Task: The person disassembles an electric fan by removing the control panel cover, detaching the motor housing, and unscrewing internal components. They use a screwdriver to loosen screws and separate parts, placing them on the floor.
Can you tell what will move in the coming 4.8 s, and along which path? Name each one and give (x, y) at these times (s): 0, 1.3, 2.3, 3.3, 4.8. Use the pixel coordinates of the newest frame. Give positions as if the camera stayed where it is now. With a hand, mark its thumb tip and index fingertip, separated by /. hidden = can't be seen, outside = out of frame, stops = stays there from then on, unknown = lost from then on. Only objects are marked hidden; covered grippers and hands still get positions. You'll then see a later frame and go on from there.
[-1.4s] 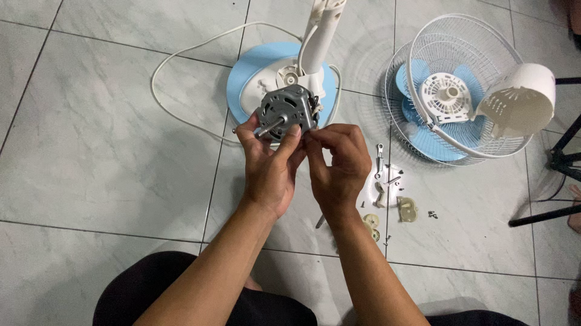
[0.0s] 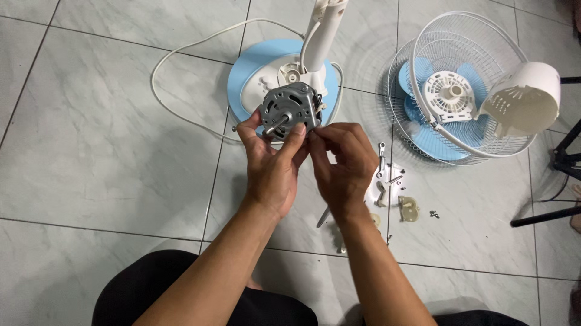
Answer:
metal fan motor: (290, 110) (267, 96) (261, 95) (257, 97) (250, 100)
screwdriver with amber handle: (324, 216) (342, 191) (347, 118) (342, 117) (332, 129)
left hand: (300, 128)/(264, 110) (273, 124)/(249, 91) (259, 126)/(252, 94) (254, 123)/(254, 101) (239, 121)/(245, 98)
right hand: (312, 135)/(318, 131) (342, 195)/(334, 186) (351, 128)/(346, 115) (348, 126)/(340, 112) (345, 145)/(332, 123)

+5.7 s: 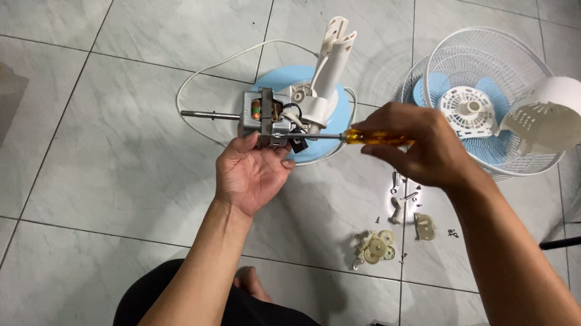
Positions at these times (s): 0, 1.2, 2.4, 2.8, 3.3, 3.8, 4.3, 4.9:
left hand: (252, 135)/(263, 118) (257, 134)/(264, 118) (258, 133)/(261, 116) (257, 135)/(261, 114) (259, 134)/(263, 110) (258, 135)/(263, 114) (258, 132)/(263, 113) (257, 130)/(266, 106)
right hand: (361, 150)/(356, 134) (365, 148)/(359, 140) (365, 151)/(366, 140) (363, 156)/(365, 145) (362, 157)/(365, 144) (362, 148)/(360, 143) (361, 155)/(368, 142) (369, 156)/(369, 144)

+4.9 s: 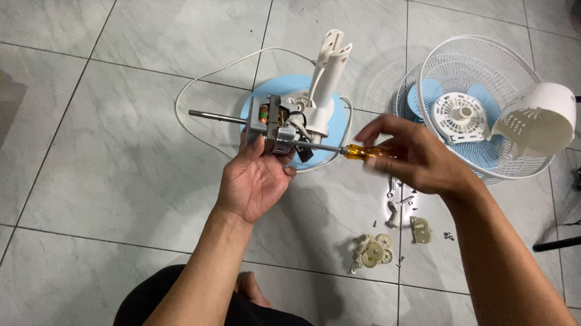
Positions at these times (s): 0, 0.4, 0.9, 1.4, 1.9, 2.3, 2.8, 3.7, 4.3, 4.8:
metal fan motor: (271, 124) (269, 123) (262, 121) (265, 122) (255, 121) (248, 123) (250, 129) stops
screwdriver with amber handle: (345, 151) (342, 152) (337, 151) (337, 153) (322, 162) (304, 175) (297, 183) (299, 185) (303, 190) (303, 184)
left hand: (258, 138)/(267, 115) (255, 140)/(261, 120) (248, 134)/(258, 115) (248, 135)/(259, 118) (236, 128)/(235, 99) (222, 121)/(232, 105) (224, 122)/(236, 107) (229, 124)/(241, 110) (231, 126)/(241, 110) (224, 125)/(241, 111)
right hand: (367, 163)/(367, 151) (359, 169)/(363, 153) (353, 161)/(349, 155) (346, 167)/(349, 150) (329, 178)/(332, 159) (314, 196)/(301, 163) (307, 204)/(291, 172) (312, 201)/(298, 175) (316, 200)/(299, 179) (320, 197)/(300, 177)

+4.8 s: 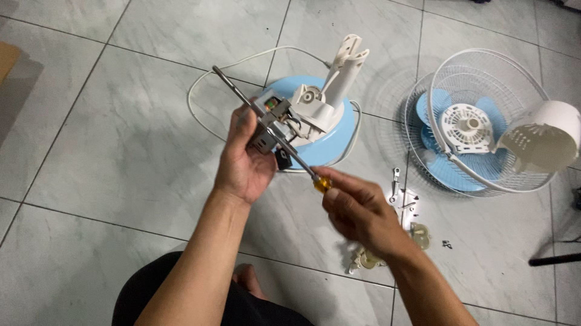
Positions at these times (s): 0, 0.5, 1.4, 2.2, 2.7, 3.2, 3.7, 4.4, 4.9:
metal fan motor: (270, 121) (281, 115) (279, 127) (288, 148) (284, 141) (282, 145) (280, 156) (276, 159) (293, 174)
screwdriver with amber handle: (317, 178) (341, 188) (370, 180) (338, 150) (341, 162) (342, 177) (379, 185) (409, 211) (404, 215)
left hand: (246, 114)/(261, 102) (250, 106)/(268, 91) (274, 122)/(261, 107) (288, 146)/(271, 135) (285, 143)/(265, 134) (298, 155)/(263, 146) (300, 165)/(265, 156) (295, 172)/(294, 190) (356, 265)/(366, 212)
right hand: (333, 193)/(314, 172) (354, 206)/(338, 180) (342, 194)/(345, 200) (310, 162)/(316, 157) (315, 177)/(319, 173) (317, 191)/(320, 189) (359, 202)/(364, 206) (404, 221)/(392, 221) (392, 235)/(393, 224)

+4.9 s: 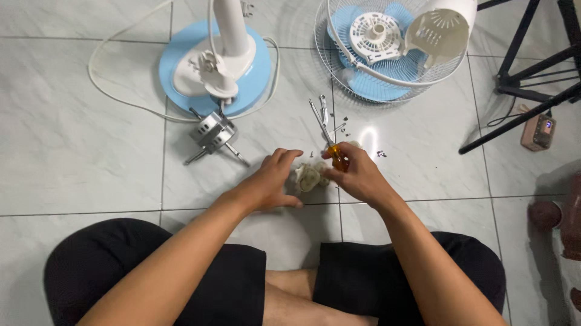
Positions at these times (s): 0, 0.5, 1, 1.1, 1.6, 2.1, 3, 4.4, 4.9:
screwdriver with amber handle: (332, 148) (329, 161) (355, 137) (358, 137) (351, 138) (345, 134) (358, 125) (337, 132) (354, 132)
cream plastic gearbox housing: (309, 177) (309, 178) (328, 155) (330, 154) (321, 156) (313, 154) (326, 146) (308, 147) (298, 139)
small white plastic pin: (294, 197) (294, 197) (294, 197) (294, 197) (294, 191) (301, 164) (303, 160) hidden hidden
left hand: (298, 206)/(300, 155) (297, 203)/(290, 149) (287, 180)/(289, 160) (289, 195)/(288, 171) (296, 202)/(298, 187) (302, 170)/(299, 162) (309, 169)/(304, 158) (306, 157)/(314, 147) (292, 144)/(298, 131)
right hand: (323, 169)/(326, 159) (315, 178)/(327, 177) (340, 154)/(340, 157) (341, 152)/(340, 155) (334, 154)/(335, 160) (328, 150)/(328, 154) (347, 146)/(351, 150) (325, 147)/(323, 152) (337, 142)/(339, 150)

